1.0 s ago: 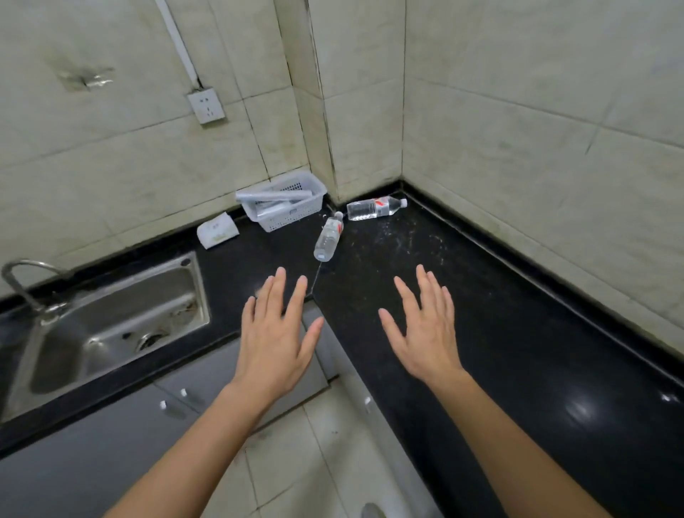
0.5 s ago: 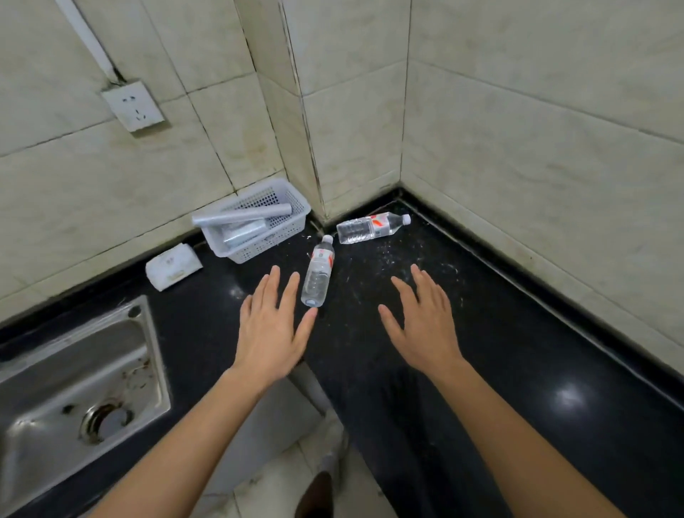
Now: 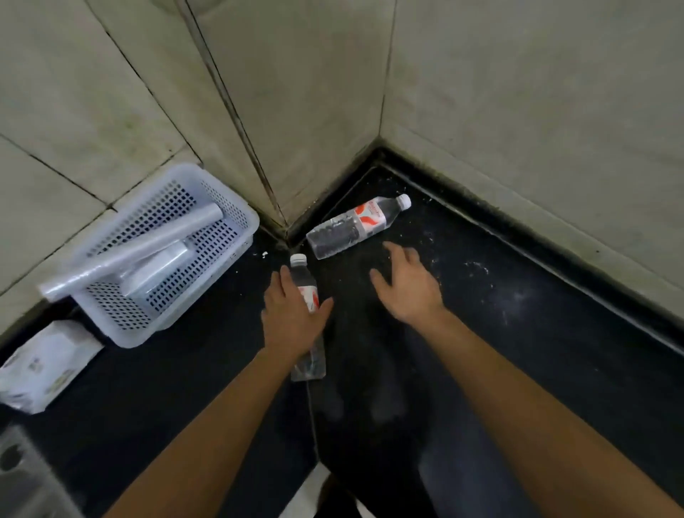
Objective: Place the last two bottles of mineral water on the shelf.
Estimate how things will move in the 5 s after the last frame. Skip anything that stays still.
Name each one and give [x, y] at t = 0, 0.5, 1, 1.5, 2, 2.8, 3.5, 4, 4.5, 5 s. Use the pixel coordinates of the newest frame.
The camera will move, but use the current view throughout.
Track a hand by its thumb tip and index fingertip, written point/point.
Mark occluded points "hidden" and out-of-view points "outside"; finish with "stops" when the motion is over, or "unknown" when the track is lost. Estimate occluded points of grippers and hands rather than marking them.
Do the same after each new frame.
clear water bottle with white cap and red-white label: [306, 319] [303, 318] [298, 321] [389, 361] [381, 358] [554, 467] hidden hidden hidden hidden
clear water bottle with white cap and red-white label: [356, 226] [361, 232] [447, 306] [462, 389] [460, 389] outside hidden hidden hidden hidden
left hand: [332, 300]/[281, 267] [324, 312]/[284, 276] [318, 307]/[274, 277] [395, 346]/[385, 322] [383, 339]/[378, 346] [573, 488]/[555, 454] unknown
right hand: [372, 270]/[387, 240] [313, 227]/[334, 232] [425, 321]/[468, 293] [467, 405]/[474, 404] [441, 381]/[505, 370] outside unknown

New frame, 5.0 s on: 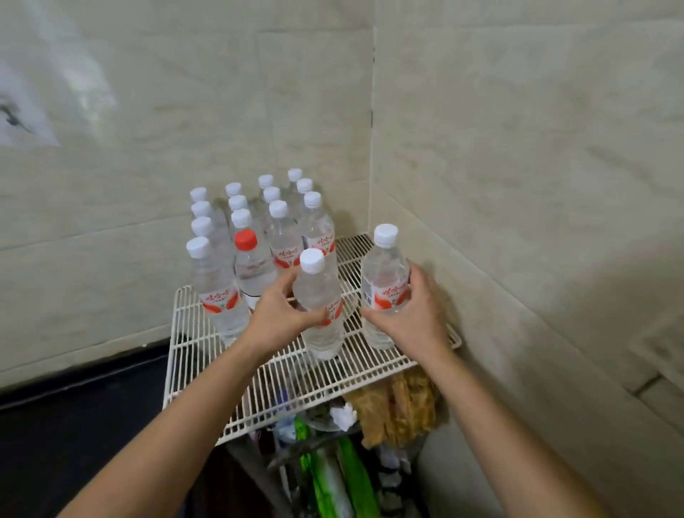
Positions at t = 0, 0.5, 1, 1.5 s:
clear water bottle with white cap and red-white label: [318, 308] [321, 298] [301, 269] [297, 273]
clear water bottle with white cap and red-white label: [384, 289] [374, 291] [338, 263] [331, 263]
left hand: [331, 318]/[315, 272] [328, 263]/[317, 238] [304, 229]/[298, 213] [297, 235]/[292, 218]
right hand: [359, 310]/[394, 261] [372, 252]/[387, 227] [325, 214]/[327, 215] [312, 216]/[319, 218]

